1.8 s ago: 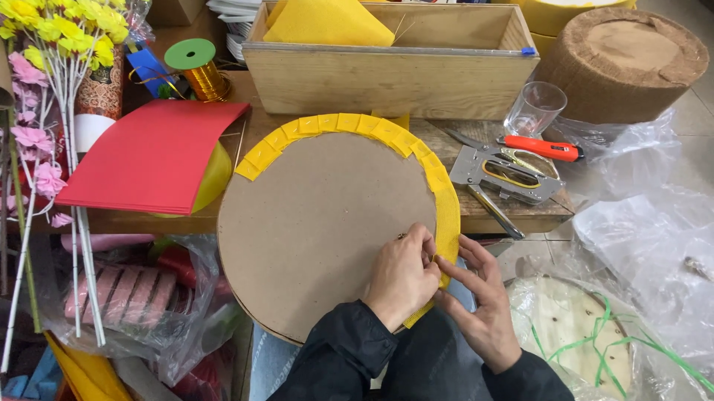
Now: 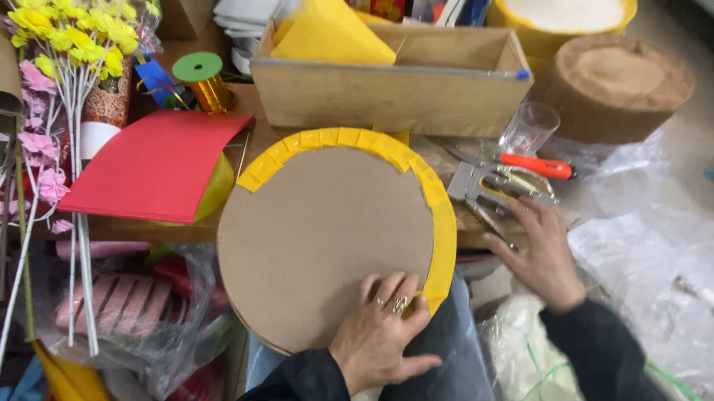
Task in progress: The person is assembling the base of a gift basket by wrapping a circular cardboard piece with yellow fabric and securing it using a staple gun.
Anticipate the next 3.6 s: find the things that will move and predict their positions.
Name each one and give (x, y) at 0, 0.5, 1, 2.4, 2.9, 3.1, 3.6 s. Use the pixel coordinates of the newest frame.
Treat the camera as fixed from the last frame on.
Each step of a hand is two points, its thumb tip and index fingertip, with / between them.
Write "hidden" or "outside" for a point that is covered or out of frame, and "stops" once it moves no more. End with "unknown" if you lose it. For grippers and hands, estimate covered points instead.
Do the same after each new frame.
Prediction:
metal staple gun: (496, 189) (496, 189) (499, 299) (456, 335) (499, 300) (485, 278) (480, 267)
right hand: (484, 243)/(501, 209) (496, 208)/(491, 190) (516, 335)/(508, 304) (460, 355)/(488, 359) (500, 299)/(513, 313) (488, 281)/(495, 277) (482, 288)/(487, 261)

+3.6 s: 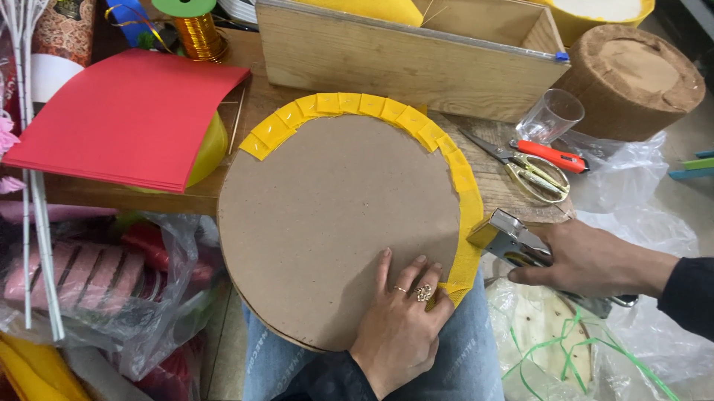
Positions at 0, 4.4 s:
round cardboard base with yellow trim: (350, 223) outside

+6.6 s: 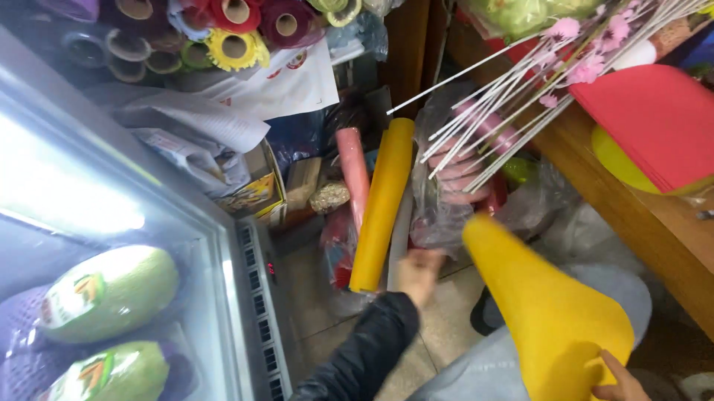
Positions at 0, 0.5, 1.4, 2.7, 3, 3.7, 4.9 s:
yellow fabric sheet: (558, 317) (535, 299) (548, 315) hidden hidden (542, 336) (542, 336)
yellow fabric sheet: (383, 204) (373, 187) (425, 232) outside outside hidden hidden
yellow fabric sheet: hidden hidden hidden hidden hidden (398, 230) (353, 200)
left hand: (440, 252)/(437, 256) (371, 229)/(344, 221) (391, 202)/(428, 204) unknown
right hand: (596, 386)/(600, 347) (350, 93)/(367, 70) (497, 351)/(521, 300) unknown

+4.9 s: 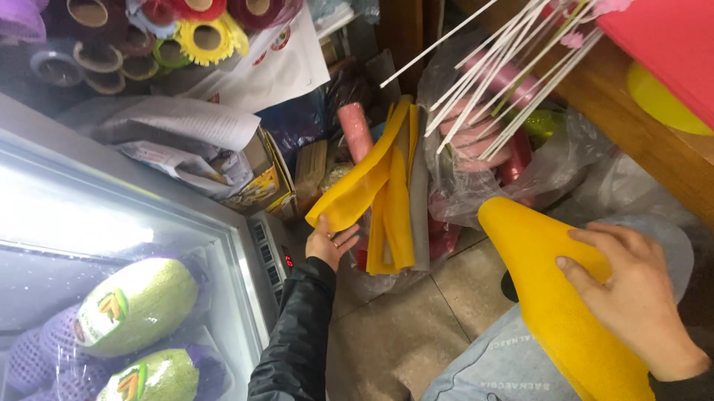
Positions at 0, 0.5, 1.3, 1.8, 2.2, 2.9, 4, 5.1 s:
yellow fabric sheet: (359, 178) (415, 194) hidden hidden outside (565, 267) (598, 301) outside
narrow creased yellow fabric strip: (382, 228) (382, 228) (382, 228) (382, 228) (382, 228) (385, 198) (382, 160) outside
brown cardboard tube: hidden hidden hidden hidden hidden hidden (379, 217) (574, 299)
left hand: (321, 214)/(336, 212) (402, 205)/(414, 193) unknown
right hand: (566, 262)/(576, 234) (470, 293)/(483, 224) unknown

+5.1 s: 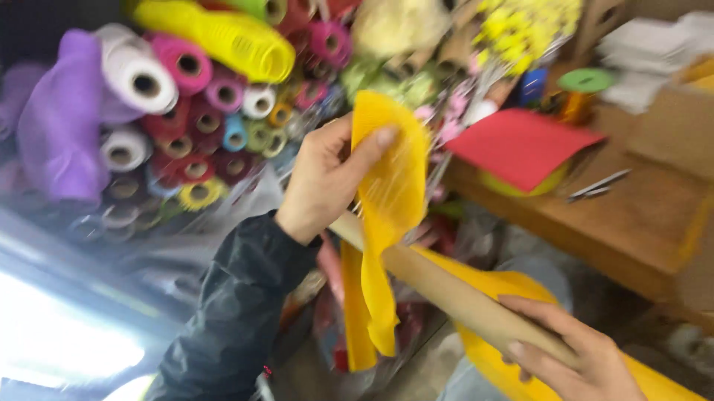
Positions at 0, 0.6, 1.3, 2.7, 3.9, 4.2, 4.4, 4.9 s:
narrow creased yellow fabric strip: (387, 195) (633, 327) (631, 324) outside outside outside outside outside
brown cardboard tube: (457, 295) (484, 268) hidden outside (665, 315) (665, 315) (665, 315) (675, 199)
left hand: (389, 136)/(394, 139) (511, 289)/(516, 235) (510, 367)/(534, 320) outside/(706, 223) outside outside outside (671, 214)/(645, 191)
right hand: (509, 349)/(502, 304) outside/(679, 376) outside/(698, 308) outside outside outside outside outside

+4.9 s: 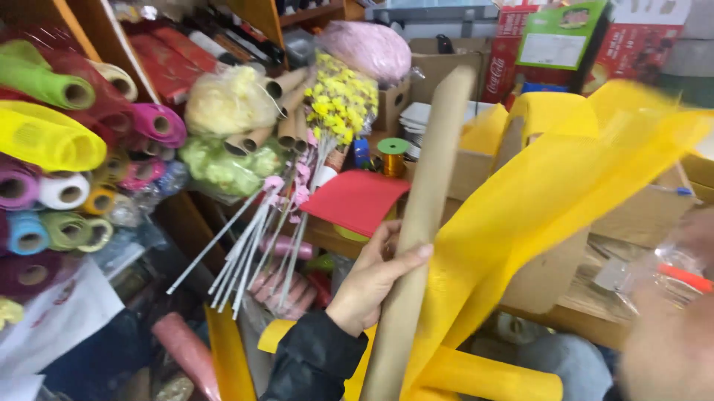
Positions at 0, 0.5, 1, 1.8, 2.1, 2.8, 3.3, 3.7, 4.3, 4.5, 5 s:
narrow creased yellow fabric strip: (524, 206) (386, 199) (425, 305) (460, 266) (470, 270) (444, 191) (464, 275) (460, 295) (500, 238) (515, 241) (554, 210)
brown cardboard tube: (418, 239) (451, 233) (429, 240) (216, 375) (216, 375) (216, 375) (216, 375) (216, 375) hidden hidden hidden
left hand: (426, 248)/(417, 232) (440, 304)/(427, 252) (431, 282)/(411, 249) (365, 346)/(358, 292) (440, 274)/(429, 251) (457, 241)/(442, 227) (422, 280)/(411, 256) (450, 313)/(436, 307) (479, 213)/(445, 145) (522, 189)/(510, 162) (539, 166)/(533, 138)
right hand: (627, 266)/(673, 235) (450, 297)/(445, 292) (454, 299)/(452, 302) (510, 305)/(498, 306) (523, 290)/(505, 276) (456, 356)/(509, 246) (650, 397)/(665, 351) (638, 329)/(631, 297) (532, 210)/(513, 183) (559, 214)/(548, 196) (616, 159)/(609, 155)

